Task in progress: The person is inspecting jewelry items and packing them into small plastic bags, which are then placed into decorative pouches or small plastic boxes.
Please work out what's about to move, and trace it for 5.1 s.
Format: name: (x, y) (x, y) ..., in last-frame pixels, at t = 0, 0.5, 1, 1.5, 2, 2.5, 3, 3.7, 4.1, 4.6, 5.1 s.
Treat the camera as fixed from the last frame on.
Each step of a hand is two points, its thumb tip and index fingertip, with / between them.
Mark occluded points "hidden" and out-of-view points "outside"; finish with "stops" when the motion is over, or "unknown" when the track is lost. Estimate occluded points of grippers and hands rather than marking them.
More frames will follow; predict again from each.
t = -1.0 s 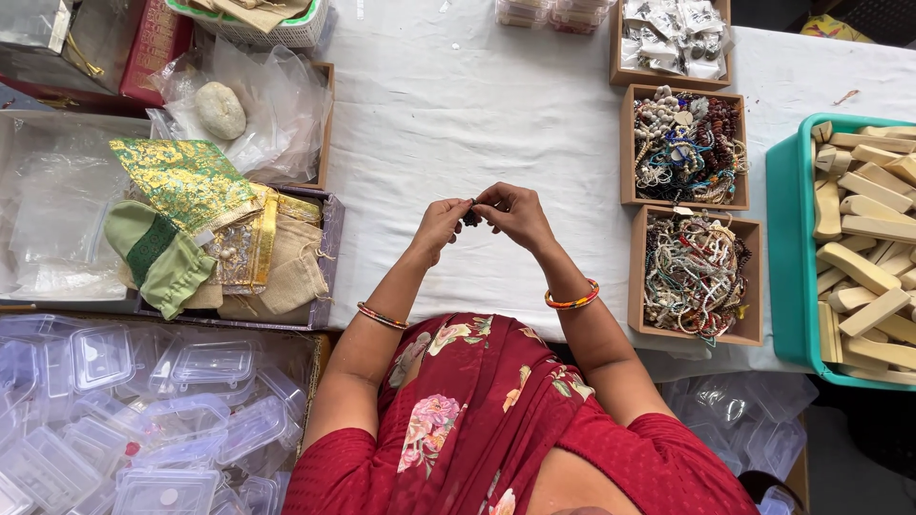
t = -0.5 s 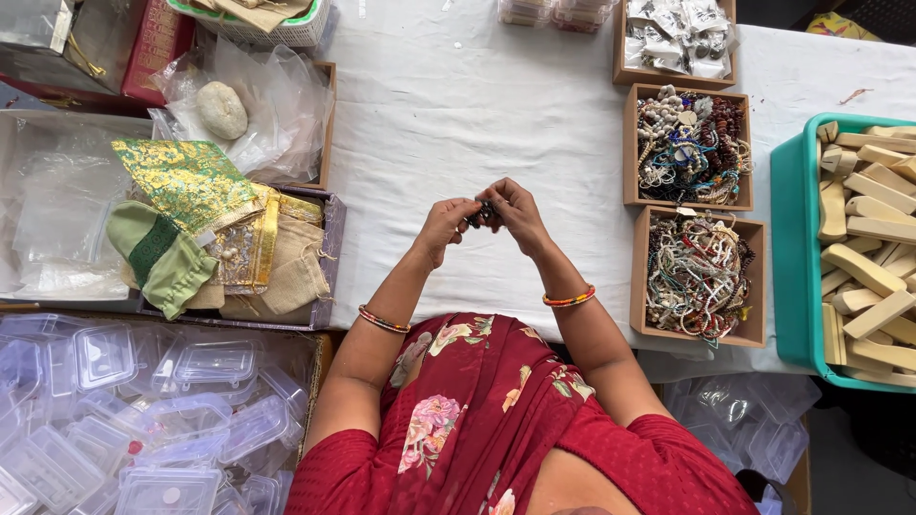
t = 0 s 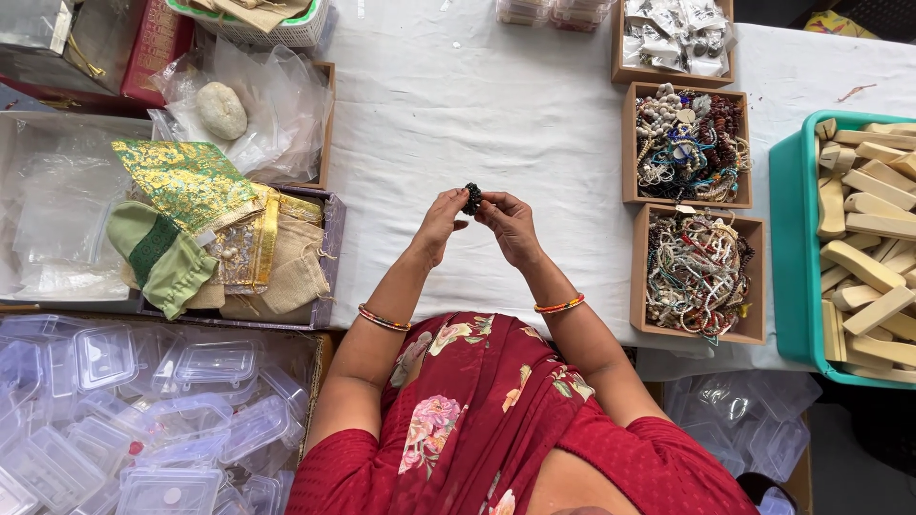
dark beaded bracelet: (472, 199) (466, 201) (461, 221) (466, 218) (472, 215) (491, 213) (493, 218) stops
small clear plastic bag: hidden hidden hidden hidden hidden hidden hidden hidden hidden (278, 111) (311, 79)
left hand: (463, 190)/(471, 196) (459, 190)/(466, 204) (458, 205)/(469, 220) (461, 201)/(469, 206) (464, 205)/(470, 201) (338, 257)/(314, 256) (305, 160)/(297, 148) (261, 134)/(256, 138) (283, 133)/(268, 127) (268, 131)/(268, 133) (329, 102)/(324, 103)
right hand: (486, 203)/(480, 196) (472, 219)/(466, 214) (463, 219)/(452, 191) (467, 211)/(461, 196) (473, 208)/(464, 191) (496, 206)/(489, 195) (496, 209)/(491, 197) (502, 212)/(496, 200) stops

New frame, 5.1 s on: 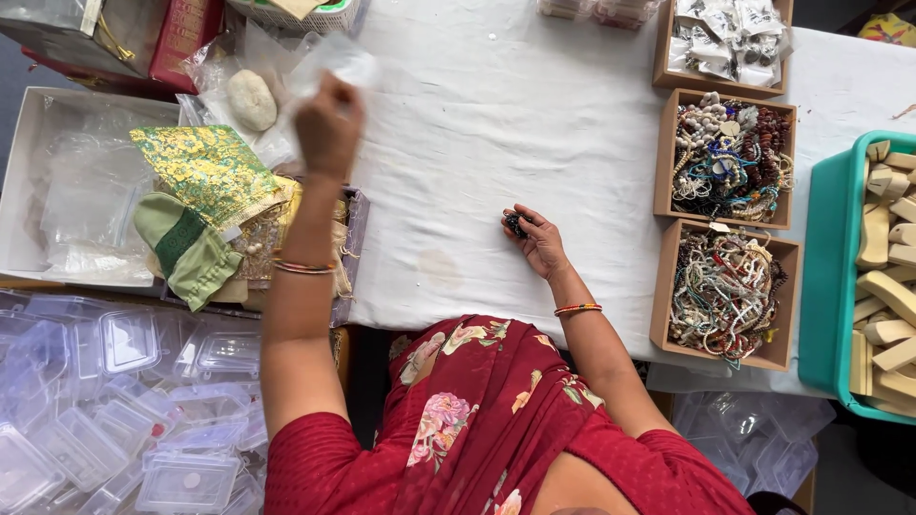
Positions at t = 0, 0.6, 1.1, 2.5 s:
dark beaded bracelet: (514, 225) (499, 214) (495, 217) (486, 188)
small clear plastic bag: (335, 67) (456, 181) (466, 194) (483, 212)
left hand: (352, 92)/(347, 94) (482, 208)/(472, 199) (473, 210)/(486, 199) (471, 244)/(474, 223)
right hand: (519, 217)/(514, 204) (505, 207)/(497, 197) (518, 194)/(496, 201) (490, 234)/(494, 199)

